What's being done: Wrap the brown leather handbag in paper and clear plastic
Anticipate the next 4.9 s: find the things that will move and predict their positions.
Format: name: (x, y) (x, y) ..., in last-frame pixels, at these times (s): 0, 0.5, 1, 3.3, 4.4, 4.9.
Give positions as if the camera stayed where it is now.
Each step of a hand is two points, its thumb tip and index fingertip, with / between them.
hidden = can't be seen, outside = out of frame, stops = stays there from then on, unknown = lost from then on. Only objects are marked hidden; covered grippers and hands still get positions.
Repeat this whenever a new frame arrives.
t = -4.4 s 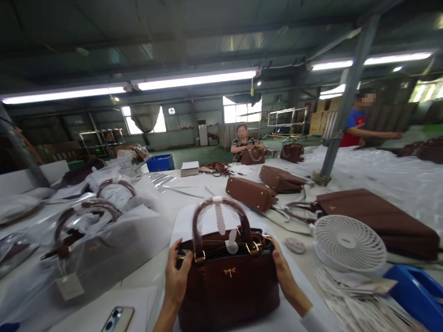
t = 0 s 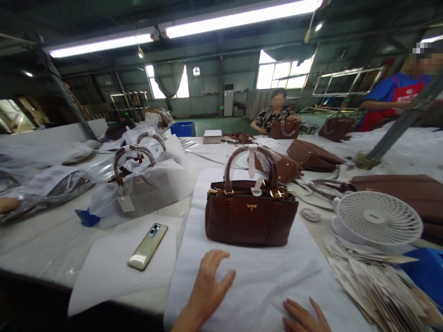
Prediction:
brown leather handbag: (250, 216) (250, 216) (250, 216) (250, 216) (258, 213) (260, 219)
white wrapping paper sheet: (253, 260) (253, 260) (254, 246) (257, 209) (262, 238) hidden

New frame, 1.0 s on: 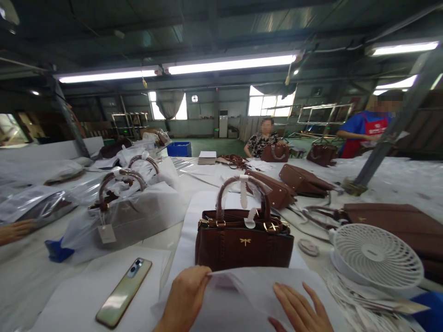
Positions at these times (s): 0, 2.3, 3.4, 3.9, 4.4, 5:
brown leather handbag: (244, 249) (244, 249) (250, 247) (252, 257) (251, 257) (242, 247)
white wrapping paper sheet: (246, 293) (247, 246) (253, 286) hidden hidden (238, 264)
left hand: (206, 274)/(212, 275) (230, 247)/(232, 225) (242, 251)/(246, 235) (242, 260)/(247, 243) (242, 264)/(247, 249) (209, 240)/(205, 246)
right hand: (278, 313)/(273, 287) (272, 226)/(269, 232) (287, 277)/(275, 278) unknown

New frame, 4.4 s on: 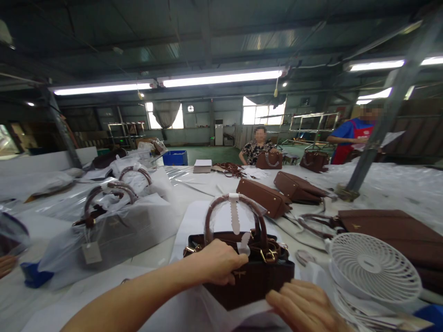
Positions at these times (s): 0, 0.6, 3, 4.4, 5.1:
brown leather handbag: (242, 275) (234, 269) stops
white wrapping paper sheet: hidden (228, 283) (223, 229) (211, 202) (194, 223)
left hand: (234, 283)/(238, 266) (198, 257)/(193, 265) unknown

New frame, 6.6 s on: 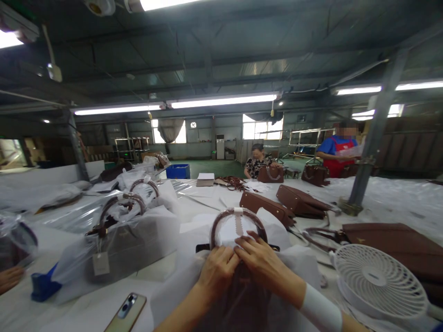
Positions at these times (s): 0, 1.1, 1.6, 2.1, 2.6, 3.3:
white wrapping paper sheet: (239, 293) (238, 265) (239, 264) (241, 266) (241, 274) (246, 293)
right hand: (239, 269)/(235, 254) (246, 254)/(248, 262) (243, 265)/(248, 269) (251, 279)/(250, 276) (258, 282)/(249, 277) (263, 301)/(252, 287)

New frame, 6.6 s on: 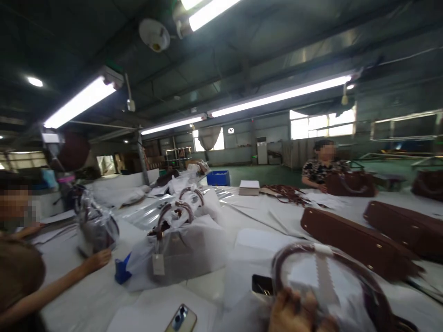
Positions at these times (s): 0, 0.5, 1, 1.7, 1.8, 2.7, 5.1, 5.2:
white wrapping paper sheet: (305, 304) outside outside outside outside outside outside outside

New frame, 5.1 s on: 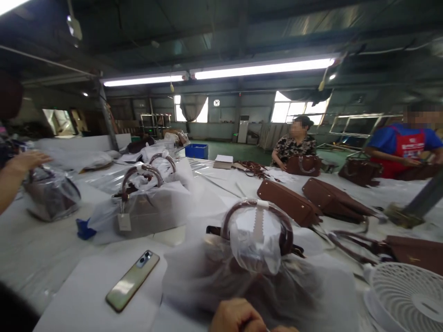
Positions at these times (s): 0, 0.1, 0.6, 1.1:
white wrapping paper sheet: (253, 284) (253, 284) (242, 281) (243, 283)
left hand: (256, 311)/(255, 316) (240, 284)/(237, 272) (218, 265)/(223, 265) (230, 253)/(220, 246)

